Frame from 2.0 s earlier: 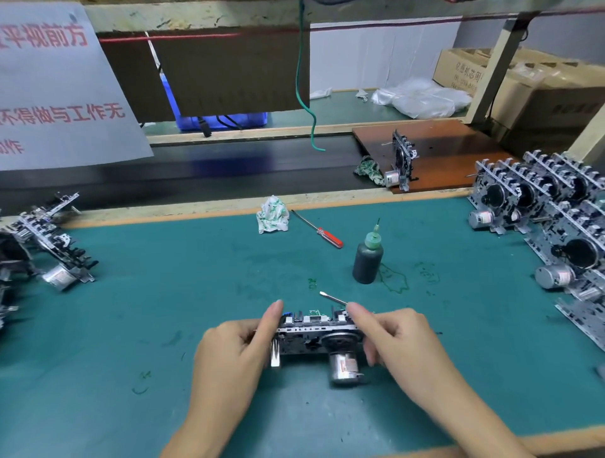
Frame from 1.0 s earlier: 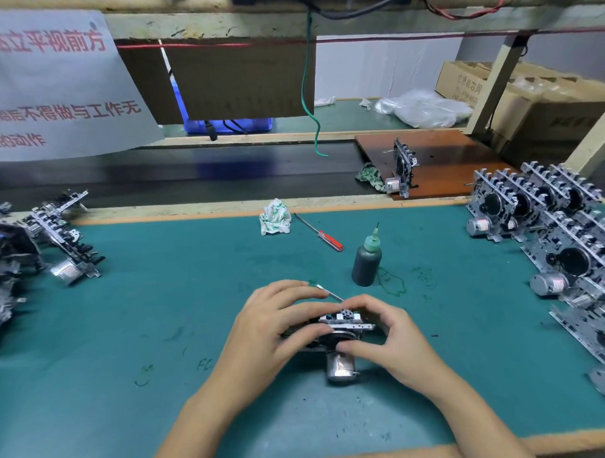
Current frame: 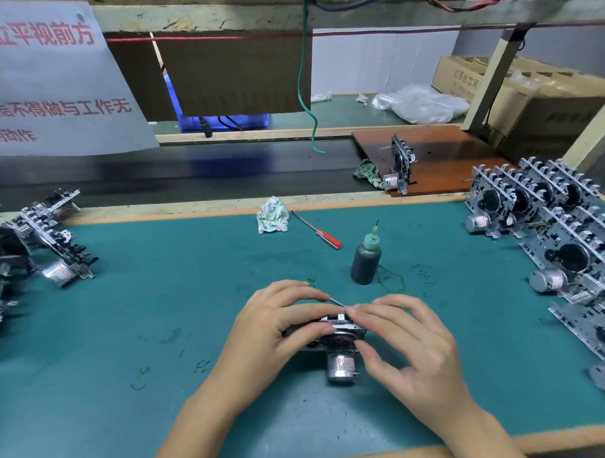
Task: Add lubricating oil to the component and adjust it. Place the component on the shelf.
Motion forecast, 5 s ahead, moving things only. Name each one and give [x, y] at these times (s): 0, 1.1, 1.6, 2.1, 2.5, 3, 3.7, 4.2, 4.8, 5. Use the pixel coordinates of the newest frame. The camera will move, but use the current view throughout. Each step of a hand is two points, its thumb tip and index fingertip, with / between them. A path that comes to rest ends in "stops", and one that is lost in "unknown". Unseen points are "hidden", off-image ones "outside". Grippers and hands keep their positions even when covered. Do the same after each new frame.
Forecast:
metal cassette mechanism with motor: [326, 337] [319, 341] [329, 339] [333, 338] [326, 338] [463, 313] [551, 267] [532, 259] stops
left hand: [332, 318]/[344, 286] [289, 320]/[291, 311] [336, 320]/[347, 307] [336, 317]/[348, 309] [314, 316]/[317, 315] [459, 266]/[452, 261] [517, 263]/[555, 218] [321, 294]/[328, 276] outside outside
right hand: [359, 328]/[351, 306] [329, 285]/[344, 287] [333, 349]/[332, 315] [357, 355]/[360, 344] [325, 318]/[351, 315] [451, 279]/[501, 295] [550, 224]/[567, 222] [334, 299]/[355, 307] outside outside

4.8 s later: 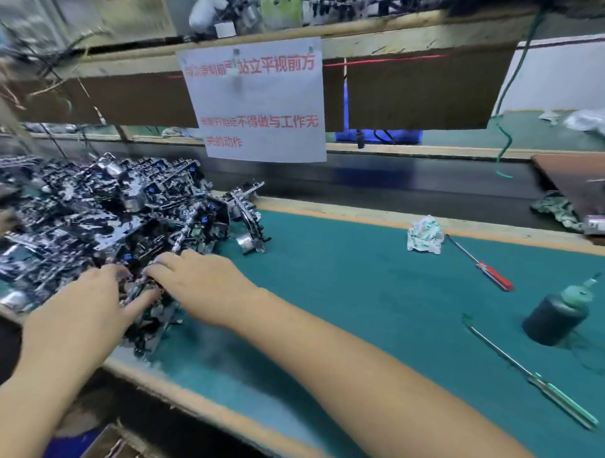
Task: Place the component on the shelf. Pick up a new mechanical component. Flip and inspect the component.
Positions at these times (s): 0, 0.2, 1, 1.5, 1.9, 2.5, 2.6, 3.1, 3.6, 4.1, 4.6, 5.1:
metal cassette mechanism with motor: [147, 307] [143, 312] [389, 323] [477, 381] [481, 379] [484, 381] [480, 382] [471, 386] [514, 328] [455, 311] [442, 320] [446, 333]
green-handled screwdriver: [535, 379] [535, 379] [535, 379] [535, 379] [535, 379] [583, 394] [597, 396] [588, 387] [580, 379] [572, 372] [572, 365] [569, 413]
left hand: [147, 301]/[116, 289] [150, 313]/[131, 293] [369, 350]/[388, 325] [457, 442]/[468, 320] [457, 435]/[452, 310] [463, 449]/[456, 314] [459, 447]/[450, 309] [447, 431]/[462, 315] [442, 311]/[463, 304] [424, 258]/[494, 286] [412, 262]/[479, 301] [426, 281]/[481, 322]
right hand: [168, 276]/[139, 262] [137, 281]/[113, 268] [413, 343]/[418, 328] [507, 411]/[512, 395] [580, 378]/[577, 394] [558, 379]/[564, 395] [556, 382]/[557, 382] [493, 456]/[478, 319] [533, 401]/[477, 332] [524, 332]/[520, 347] [520, 338]/[530, 361] [486, 351]/[500, 392]

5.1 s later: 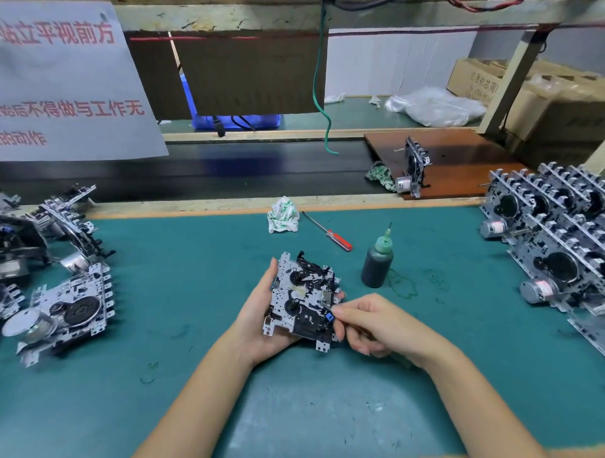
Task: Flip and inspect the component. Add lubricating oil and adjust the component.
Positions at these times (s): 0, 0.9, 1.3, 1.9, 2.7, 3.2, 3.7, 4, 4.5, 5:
metal cassette mechanism with motor: [302, 301] [305, 302] [303, 300] [301, 287] [309, 299] [309, 299] [309, 299] [309, 299] [309, 298] [316, 310]
green-handled screwdriver: [373, 340] [379, 340] [378, 336] [376, 294] [391, 326] stops
dark oil bottle with green nozzle: [377, 263] [377, 263] [377, 263] [377, 263] [390, 243] [401, 259] [394, 261] [395, 260] [416, 245] [373, 265]
left hand: [279, 260]/[328, 283] [284, 260]/[327, 281] [277, 261]/[328, 280] [256, 251]/[320, 267] [292, 259]/[336, 270] [293, 259]/[337, 271] [294, 259]/[338, 271] [295, 259]/[339, 271] [279, 252]/[336, 275] [283, 251]/[355, 287]
right hand: [329, 308]/[339, 340] [325, 301]/[363, 332] [322, 299]/[362, 335] [352, 278]/[359, 307] [381, 247]/[388, 234] [397, 236]/[399, 258] [389, 241]/[394, 263] [389, 242]/[394, 264] [415, 232]/[411, 235] [364, 268]/[388, 235]

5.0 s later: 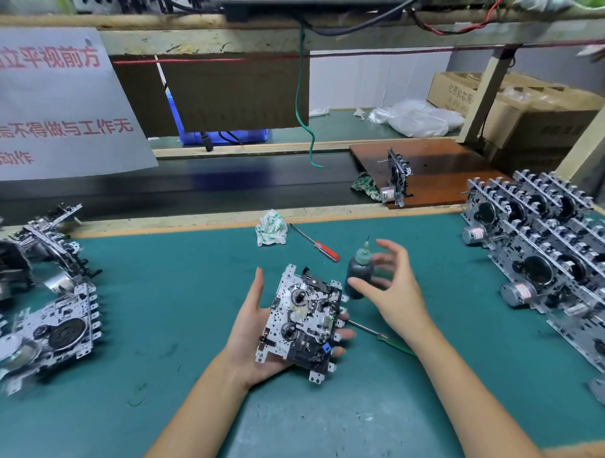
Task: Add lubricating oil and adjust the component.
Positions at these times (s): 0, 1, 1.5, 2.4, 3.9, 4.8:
metal cassette mechanism with motor: [304, 322] [326, 340] [329, 341] [327, 343] [323, 347] [317, 342]
left hand: [270, 266]/[343, 298] [330, 406]/[273, 376] [321, 409]/[273, 384] [328, 400]/[271, 384] [318, 403]/[278, 384] [272, 324]/[255, 349]
right hand: [351, 278]/[373, 246] [349, 371]/[381, 363] [350, 373]/[386, 369] [345, 379]/[386, 381] [344, 374]/[387, 378] [351, 320]/[391, 351]

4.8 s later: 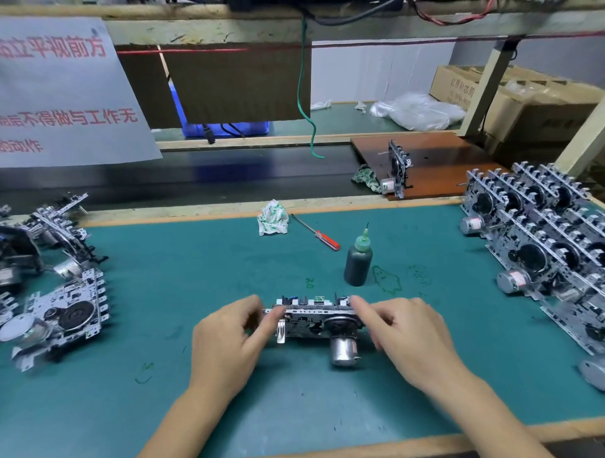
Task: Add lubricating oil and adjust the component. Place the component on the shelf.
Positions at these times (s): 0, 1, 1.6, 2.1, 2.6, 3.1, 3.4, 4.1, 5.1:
metal cassette mechanism with motor: [317, 323] [331, 322] [329, 322] [331, 322] [332, 320] [331, 320] [332, 318] [324, 320] [478, 208]
left hand: [274, 305]/[257, 330] [326, 299]/[342, 299] [327, 298]/[345, 292] [332, 297]/[346, 274] [330, 296]/[345, 280] [329, 296]/[346, 281] [331, 296]/[346, 288] [316, 300]/[311, 298] [465, 178]/[470, 166]
right hand: [350, 302]/[387, 333] [333, 332]/[333, 304] [347, 339]/[351, 314] [333, 328]/[338, 299] [344, 326]/[346, 304] [370, 316]/[363, 293] [361, 333]/[365, 322] [328, 299]/[367, 301] [475, 173]/[499, 191]

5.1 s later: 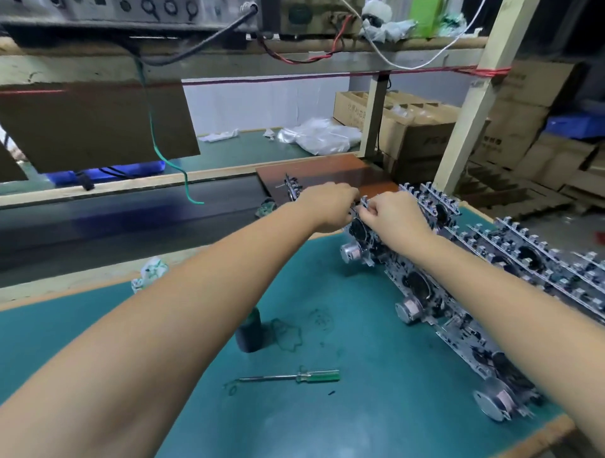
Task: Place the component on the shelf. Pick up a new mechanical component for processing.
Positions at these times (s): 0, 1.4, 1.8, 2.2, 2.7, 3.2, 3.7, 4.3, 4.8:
metal cassette mechanism with motor: [367, 238] hidden hidden [335, 244] stops
metal cassette mechanism with motor: outside outside outside [96, 454] [166, 440] [171, 440] [174, 438] [168, 435] [174, 449]
left hand: [351, 209]/[355, 195] outside outside [87, 429]/[97, 406] outside/[156, 365] outside/[155, 364] outside/[160, 359] outside/[146, 349] outside/[162, 361]
right hand: [358, 203]/[379, 221] outside outside [160, 452]/outside [263, 359]/[265, 398] [256, 379]/[264, 412] [260, 371]/[263, 401] [235, 405]/[231, 398] outside/[201, 356]

